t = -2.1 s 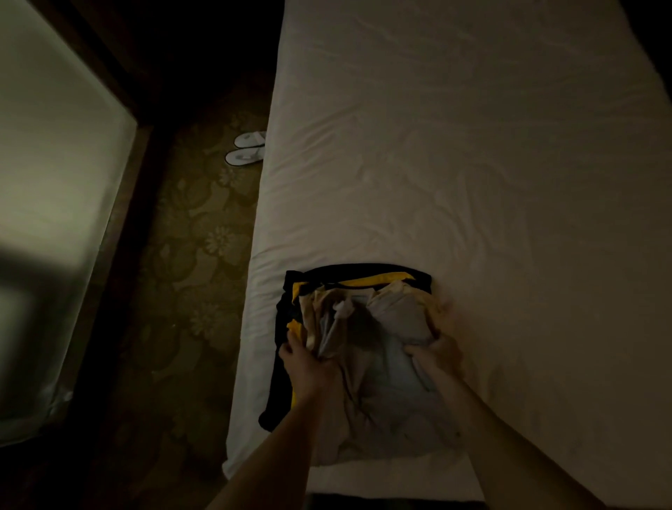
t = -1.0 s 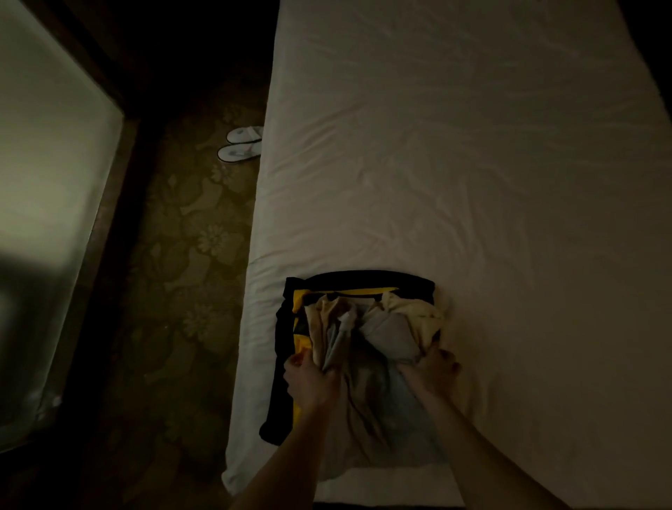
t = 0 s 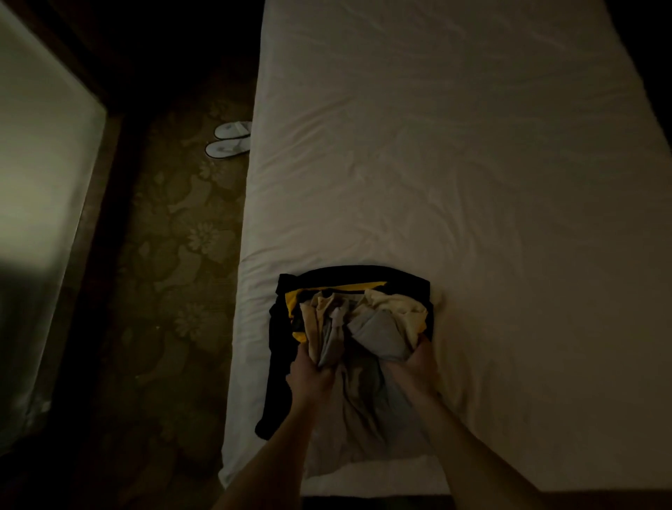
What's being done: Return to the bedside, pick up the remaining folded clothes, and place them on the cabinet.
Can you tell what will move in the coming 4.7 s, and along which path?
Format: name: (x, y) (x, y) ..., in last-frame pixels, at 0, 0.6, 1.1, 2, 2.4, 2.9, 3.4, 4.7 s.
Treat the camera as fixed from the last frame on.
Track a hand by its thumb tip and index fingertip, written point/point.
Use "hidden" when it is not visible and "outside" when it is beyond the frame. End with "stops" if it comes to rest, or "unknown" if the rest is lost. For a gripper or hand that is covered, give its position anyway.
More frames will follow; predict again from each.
stack of folded clothes with gray top: (362, 376) (362, 375) (360, 382) (359, 386) (353, 386) (351, 385) (339, 363) outside
left hand: (341, 359)/(321, 346) (347, 367)/(322, 349) (348, 380)/(319, 343) (334, 370)/(312, 342) (336, 375)/(312, 348) (314, 366)/(301, 354) (285, 333)/(272, 331) outside
right hand: (379, 350)/(408, 336) (385, 372)/(411, 346) (397, 371)/(410, 345) (373, 362)/(400, 352) (382, 368)/(412, 348) (380, 363)/(398, 345) (378, 323)/(401, 305) outside

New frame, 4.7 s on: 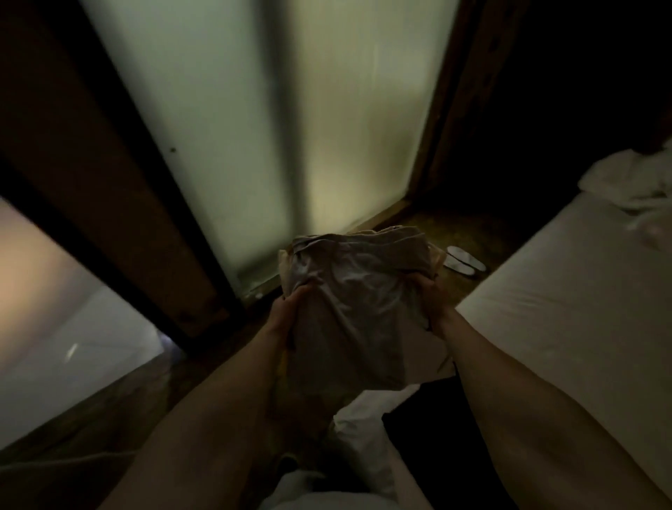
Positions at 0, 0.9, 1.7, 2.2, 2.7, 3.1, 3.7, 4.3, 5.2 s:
stack of folded clothes with gray top: (360, 310) (21, 340) outside outside outside outside outside outside outside
left hand: (315, 282)/(307, 291) outside outside outside outside outside outside outside outside
right hand: (405, 271)/(405, 268) (41, 266)/(76, 256) outside outside outside outside outside outside outside

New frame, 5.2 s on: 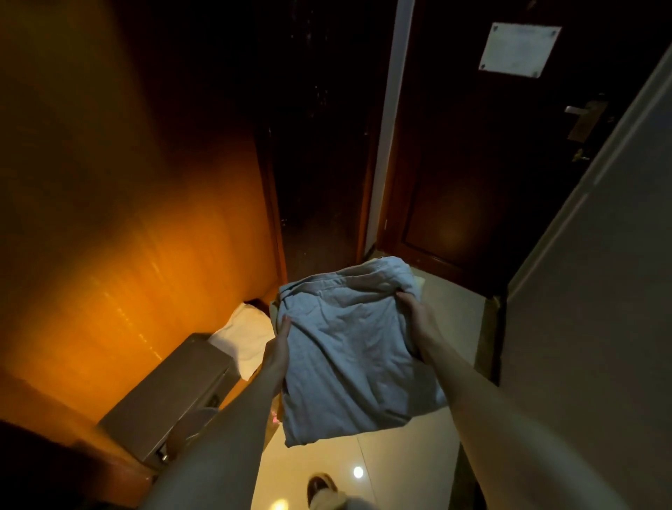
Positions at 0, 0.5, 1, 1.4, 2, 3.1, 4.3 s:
stack of folded clothes with gray top: (353, 351) (310, 269) (269, 240) (253, 240) (251, 280) (255, 328) (249, 333)
left hand: (289, 314)/(294, 330) (257, 264)/(265, 283) (214, 250)/(225, 259) (205, 273)/(214, 283) (208, 303)/(222, 315) (231, 336)/(229, 342) (247, 334)/(230, 329)
right hand: (397, 294)/(392, 296) (333, 226)/(332, 230) (273, 206)/(271, 213) (243, 211)/(240, 220) (244, 253)/(245, 261) (255, 305)/(259, 298) (244, 328)/(238, 316)

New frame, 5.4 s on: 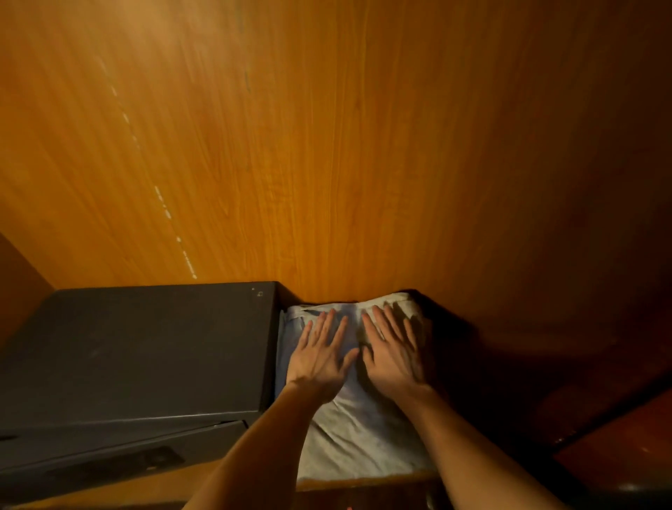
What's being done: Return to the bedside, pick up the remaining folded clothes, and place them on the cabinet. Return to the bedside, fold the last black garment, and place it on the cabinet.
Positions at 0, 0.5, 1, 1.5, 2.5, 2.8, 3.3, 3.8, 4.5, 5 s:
left hand: (358, 347)/(344, 312) (329, 216)/(316, 195) unknown
right hand: (365, 354)/(367, 327) (338, 228)/(338, 199) unknown

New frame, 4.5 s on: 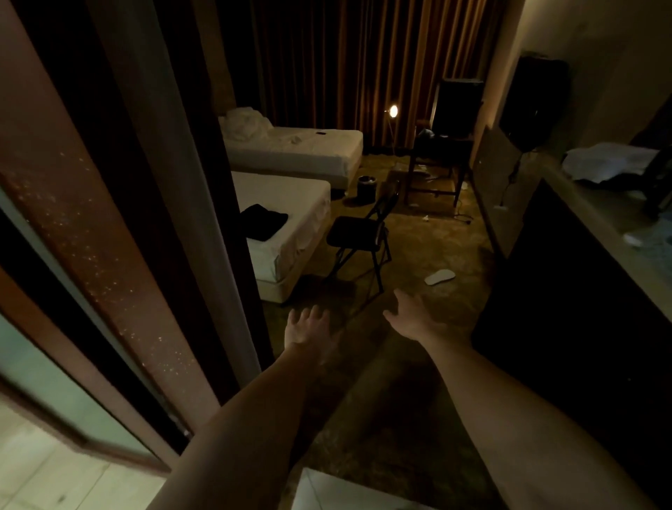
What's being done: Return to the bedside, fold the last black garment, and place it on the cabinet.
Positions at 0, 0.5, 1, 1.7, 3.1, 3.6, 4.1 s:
left hand: (342, 328)/(328, 308) (356, 268)/(341, 257) (341, 235)/(326, 233) (331, 209)/(319, 202) (282, 179)/(270, 180) (265, 176)/(254, 180) (246, 180)/(237, 186)
right hand: (385, 310)/(395, 288) (392, 241)/(396, 232) (366, 221)/(370, 214) (349, 196)/(350, 192) (291, 167)/(289, 164) (271, 165)/(266, 163) (252, 172)/(247, 172)

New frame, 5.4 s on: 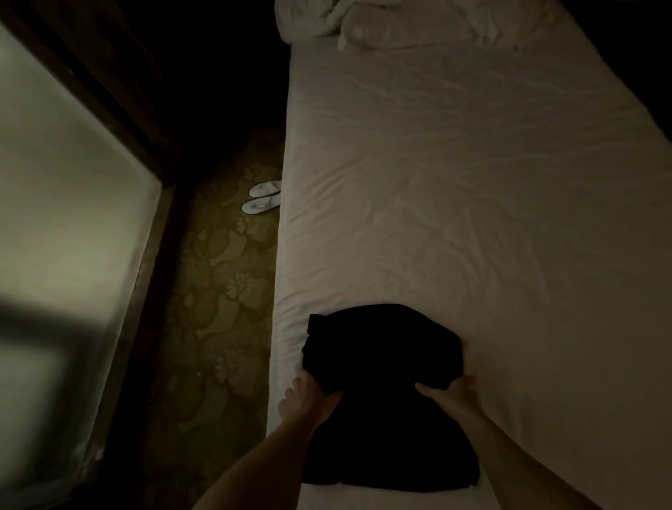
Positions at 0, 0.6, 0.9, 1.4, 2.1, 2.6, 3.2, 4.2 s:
folded black garment: (383, 397) (377, 396) (377, 385) (341, 345) (69, 430) outside hidden hidden
left hand: (350, 388)/(305, 367) (354, 389)/(340, 383) (352, 373)/(343, 366) (294, 348)/(277, 326) outside outside unknown
right hand: (412, 380)/(458, 377) (403, 391)/(408, 377) (411, 367)/(413, 355) (381, 324)/(391, 297) (88, 348)/(96, 287) outside unknown

